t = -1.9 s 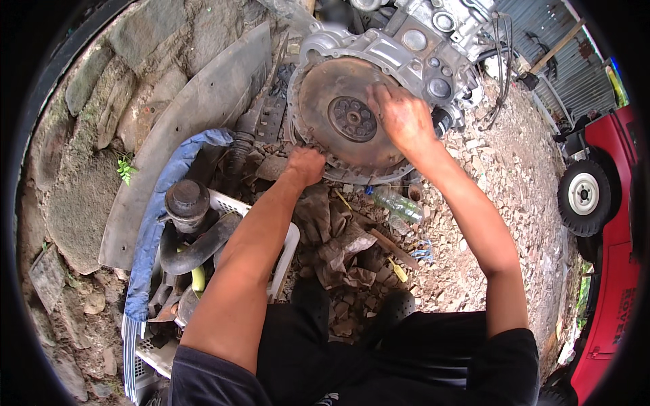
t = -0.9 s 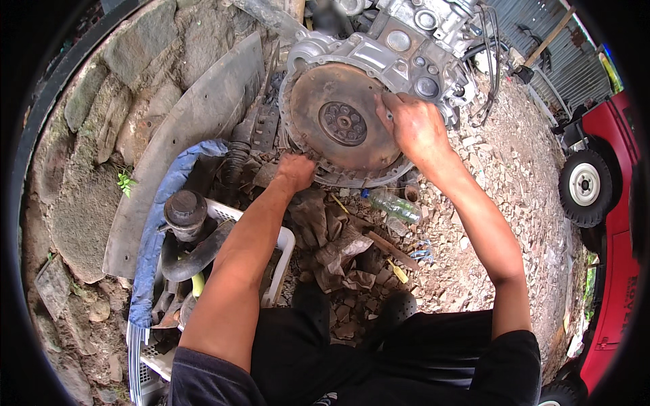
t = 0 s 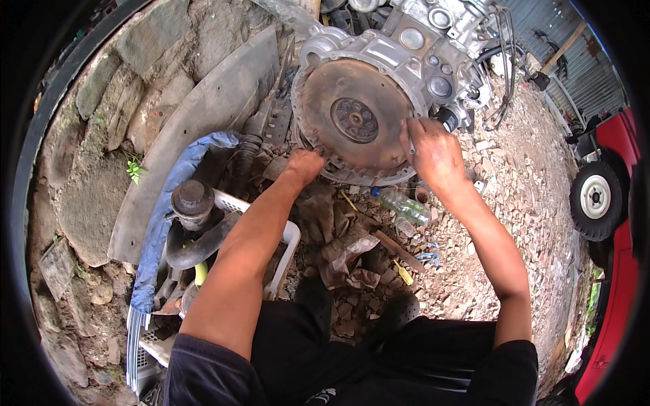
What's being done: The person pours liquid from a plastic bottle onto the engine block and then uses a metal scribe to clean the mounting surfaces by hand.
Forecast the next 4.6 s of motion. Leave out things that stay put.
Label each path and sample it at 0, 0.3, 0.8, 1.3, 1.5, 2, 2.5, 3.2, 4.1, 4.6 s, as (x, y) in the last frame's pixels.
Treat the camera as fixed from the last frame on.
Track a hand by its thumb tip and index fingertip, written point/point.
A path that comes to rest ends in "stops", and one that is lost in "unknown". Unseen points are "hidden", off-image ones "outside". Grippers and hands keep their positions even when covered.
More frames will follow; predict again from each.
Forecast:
clear plastic bottle with blue cap: (403, 206) (403, 206) (403, 206) (403, 206) (403, 206) (403, 206) (403, 206) (403, 206) (412, 221) (516, 208)
thin metal scribe: (409, 139) (400, 157) (411, 140) (414, 147) (415, 146) (409, 174) (407, 196) (406, 188) hidden hidden
left hand: (310, 168)/(315, 163) (314, 171)/(313, 167) (320, 171)/(313, 168) (320, 172)/(312, 167) (320, 172)/(312, 167) (323, 171)/(314, 167) (339, 175)/(334, 168) (359, 210)/(356, 202) (384, 212)/(381, 203) (505, 220)/(463, 190)
right hand: (406, 130)/(411, 126) (403, 162)/(405, 154) (400, 162)/(407, 156) (407, 174)/(408, 167) (405, 166)/(407, 159) (408, 165)/(412, 163) (405, 195)/(413, 194) (411, 204)/(411, 200) (401, 243)/(413, 214) (483, 235)/(502, 204)

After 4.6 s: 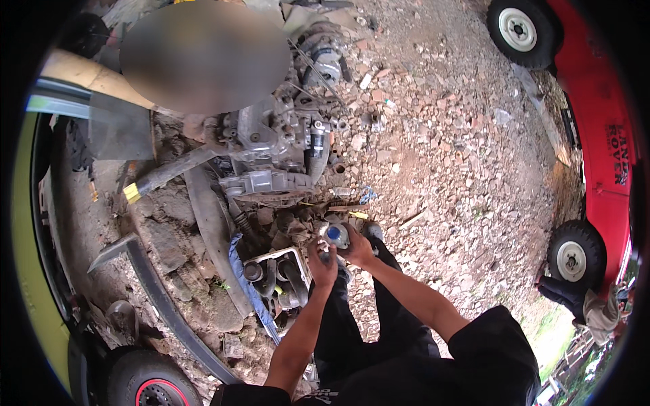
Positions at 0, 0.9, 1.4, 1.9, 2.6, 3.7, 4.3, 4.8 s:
clear plastic bottle with blue cap: (337, 236) (335, 260) (319, 279) (321, 275) (412, 174) (474, 34) outside outside
left hand: (335, 243)/(320, 236) (341, 280)/(311, 270) (334, 292)/(297, 276) (334, 319)/(301, 302) (400, 218)/(386, 167) (492, 50)/(470, 31) outside outside
right hand: (332, 248)/(342, 222) (331, 277)/(338, 241) (324, 287)/(316, 251) (327, 296)/(312, 246) (391, 202)/(422, 152) (469, 69)/(467, 42) outside outside

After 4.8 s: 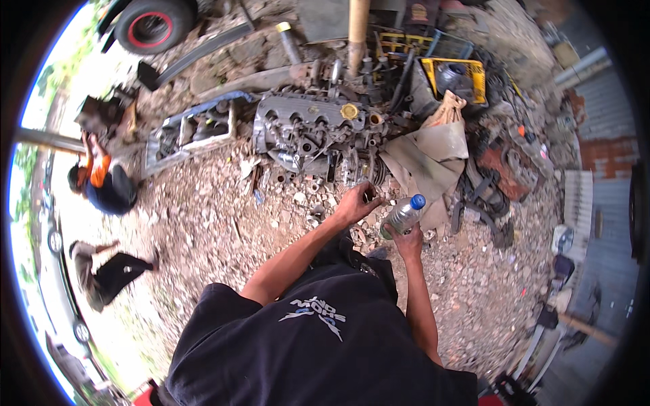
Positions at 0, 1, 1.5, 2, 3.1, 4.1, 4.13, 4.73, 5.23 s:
clear plastic bottle with blue cap: (402, 217) (463, 164) (450, 106) (430, 84) (437, 59) (419, 23) (418, 22) (382, 25) (349, 37)
thin metal scribe: hidden hidden hidden hidden (425, 113) (383, 105) (384, 106) (377, 121) (377, 120)
left hand: (383, 201)/(370, 195) (417, 161)/(408, 164) (432, 121)/(427, 133) (447, 112)/(437, 107) (430, 114)/(427, 118) (381, 96)/(388, 106) (381, 98)/(389, 108) (375, 114)/(385, 121) (371, 114)/(382, 116)
right hand: (385, 226)/(407, 212) (452, 172)/(463, 162) (441, 114)/(447, 104) (429, 96)/(422, 87) (437, 67)/(432, 57) (415, 31)/(414, 21) (414, 31)/(413, 21) (385, 36)/(376, 25) (356, 45)/(344, 37)

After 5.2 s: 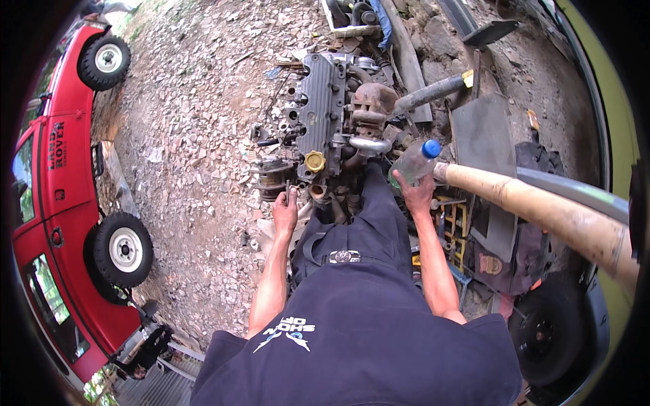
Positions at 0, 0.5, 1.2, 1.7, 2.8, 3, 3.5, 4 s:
clear plastic bottle with blue cap: (414, 164) (382, 173) (204, 211) (169, 206) (179, 137) (174, 139) (186, 148) (192, 119)
thin metal scribe: (287, 195) (269, 205) hidden hidden hidden hidden hidden (245, 55)
left hand: (293, 189)/(297, 200) (266, 200)/(279, 214) (179, 240)/(188, 234) (154, 215)/(163, 218) (159, 85)/(154, 96) (169, 76)/(163, 86) (204, 73)/(197, 80) (248, 60)/(246, 64)
right hand: (394, 173)/(418, 157) (363, 184)/(384, 165) (204, 229)/(207, 207) (171, 223)/(170, 201) (168, 136)/(189, 137) (162, 133)/(182, 141) (176, 134)/(195, 152) (189, 104)/(198, 125)

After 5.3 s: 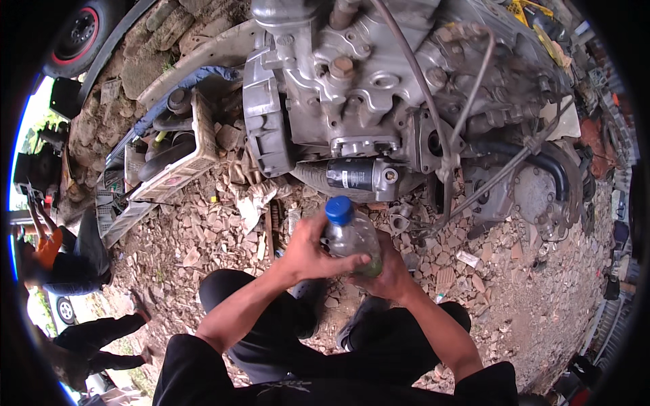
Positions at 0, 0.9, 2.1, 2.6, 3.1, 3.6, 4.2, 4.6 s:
clear plastic bottle with blue cap: (351, 239) (366, 317) (317, 163) (304, 148) (328, 163) (321, 199) (359, 237) (370, 229)
thin metal scribe: hidden (338, 197) (313, 146) (313, 145) (311, 142) (317, 151) (332, 200) (302, 202)
left hand: (366, 262)/(352, 205) (358, 194)/(354, 175) (332, 139)/(325, 122) (327, 137)/(324, 120) (326, 136)/(322, 119) (329, 139)/(329, 139) (352, 195)/(347, 187) (303, 191)/(322, 193)
right hand: (347, 282)/(365, 226) (380, 272)/(405, 239) (416, 212)/(459, 199) (410, 207)/(464, 178) (431, 203)/(462, 193) (410, 196)/(449, 191) (359, 226)/(380, 202) (362, 224)/(380, 204)

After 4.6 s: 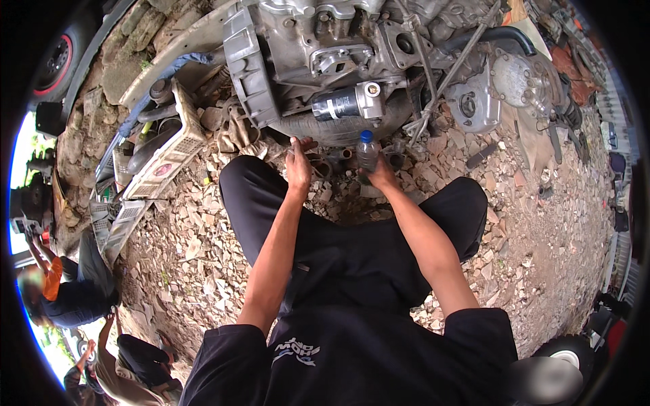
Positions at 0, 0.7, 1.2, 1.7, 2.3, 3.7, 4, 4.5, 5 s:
thin metal scribe: (294, 149) (324, 142) (329, 142) (331, 150) (402, 112) (374, 69) (384, 63) (386, 57) (382, 56)
left hand: (293, 136)/(313, 139) (324, 131)/(331, 134) (329, 133)/(336, 134) (338, 139)/(337, 134) (300, 72)/(262, 50) (298, 65)/(266, 44) (297, 64)/(265, 46) (300, 62)/(265, 46) (283, 28)/(256, 22)
right hand: (359, 171)/(373, 149) (366, 149)/(388, 133) (377, 143)/(397, 131) (365, 171)/(371, 163) (390, 102)/(386, 83) (369, 58)/(371, 40) (370, 54)/(372, 42) (374, 46)/(373, 34) (374, 42)/(374, 30)

